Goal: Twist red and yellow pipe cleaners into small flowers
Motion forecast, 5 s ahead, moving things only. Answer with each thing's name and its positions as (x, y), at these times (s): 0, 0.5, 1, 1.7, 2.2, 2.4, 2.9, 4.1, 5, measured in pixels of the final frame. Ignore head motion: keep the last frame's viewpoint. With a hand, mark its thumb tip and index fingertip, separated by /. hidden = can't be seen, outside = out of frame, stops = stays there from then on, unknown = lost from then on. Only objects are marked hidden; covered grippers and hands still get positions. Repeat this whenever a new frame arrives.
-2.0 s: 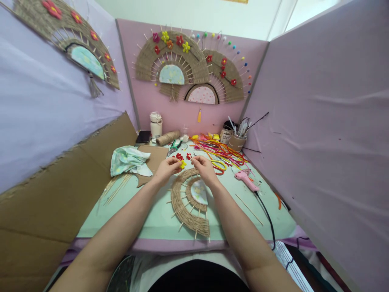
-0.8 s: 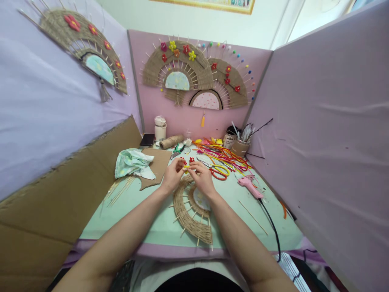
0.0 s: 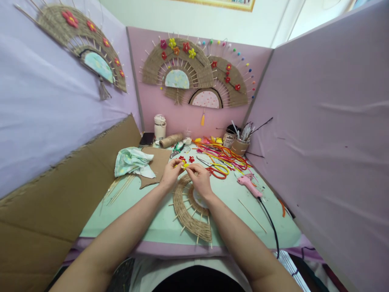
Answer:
left hand: (185, 162)/(182, 163) (188, 164)/(185, 165) (186, 164)/(183, 163) (188, 166)/(183, 162) (191, 168)/(185, 162) (190, 169)/(185, 162) (191, 167)/(187, 164) (186, 168)/(185, 165) (186, 168)/(185, 165)

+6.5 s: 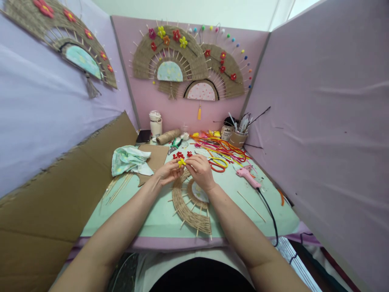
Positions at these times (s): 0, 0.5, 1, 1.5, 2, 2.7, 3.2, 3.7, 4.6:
yellow pipe cleaner flower: (182, 163) (183, 164) (187, 171) (182, 163) (182, 163) (187, 166) (181, 161) (181, 165) (185, 162)
left hand: (182, 164)/(181, 160) (185, 163)/(184, 160) (185, 166)/(187, 167) (183, 164)/(182, 160) (184, 166)/(183, 161) (187, 167)/(187, 165) (183, 165)/(182, 161) (183, 169)/(182, 165) (185, 163)/(184, 161)
right hand: (186, 165)/(184, 164) (187, 162)/(187, 165) (187, 168)/(191, 172) (193, 156)/(189, 158) (185, 164)/(184, 162) (188, 164)/(191, 167) (187, 164)/(187, 158) (186, 165)/(185, 165) (189, 163)/(189, 162)

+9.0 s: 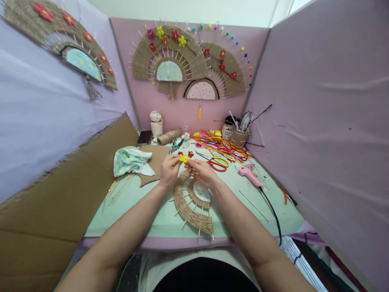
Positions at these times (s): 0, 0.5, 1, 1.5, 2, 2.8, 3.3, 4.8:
right hand: (188, 161)/(186, 163) (186, 162)/(186, 164) (185, 163)/(186, 165) (186, 162)/(188, 164) (191, 158)/(190, 159) (189, 159)/(190, 164) (190, 161)/(186, 161) (193, 158)/(189, 155)

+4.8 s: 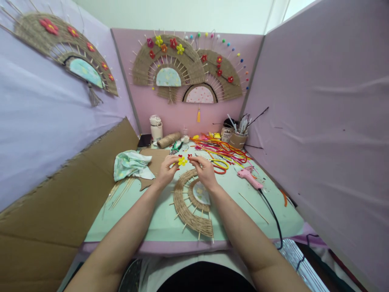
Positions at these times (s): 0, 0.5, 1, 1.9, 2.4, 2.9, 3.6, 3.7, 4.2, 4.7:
yellow pipe cleaner flower: (182, 161) (184, 163) (185, 166) (188, 175) (185, 162) (185, 163) (187, 165) stops
left hand: (181, 162)/(182, 162) (184, 164)/(186, 164) (185, 165)/(187, 165) (185, 172)/(187, 177) (184, 164)/(185, 164) (185, 165)/(187, 166) stops
right hand: (192, 161)/(188, 158) (189, 164)/(186, 164) (190, 164)/(187, 164) (189, 169)/(191, 174) (190, 161)/(189, 165) (189, 164)/(186, 162) (190, 165)/(188, 166) stops

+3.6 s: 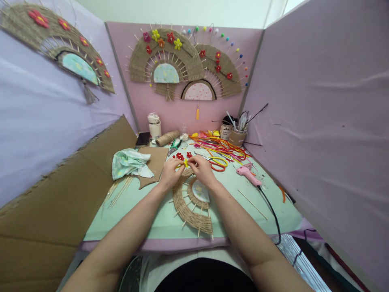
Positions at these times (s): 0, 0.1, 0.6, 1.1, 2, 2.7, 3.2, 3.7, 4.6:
yellow pipe cleaner flower: (186, 163) (186, 163) (186, 164) (186, 164) (184, 161) (182, 160) (178, 157) (179, 158) (182, 162)
left hand: (184, 165)/(186, 165) (185, 166)/(186, 165) (185, 166)/(186, 166) (185, 166)/(185, 165) (183, 162)/(184, 163) (182, 162)/(184, 161) (178, 159)/(179, 157) (180, 161)/(179, 160) (183, 163)/(184, 162)
right hand: (189, 163)/(187, 163) (189, 163)/(187, 163) (189, 164)/(187, 164) (188, 165)/(187, 165) (189, 163)/(187, 161) (189, 163)/(183, 158) (187, 165)/(180, 157) (184, 162)/(183, 165) (185, 162)/(186, 167)

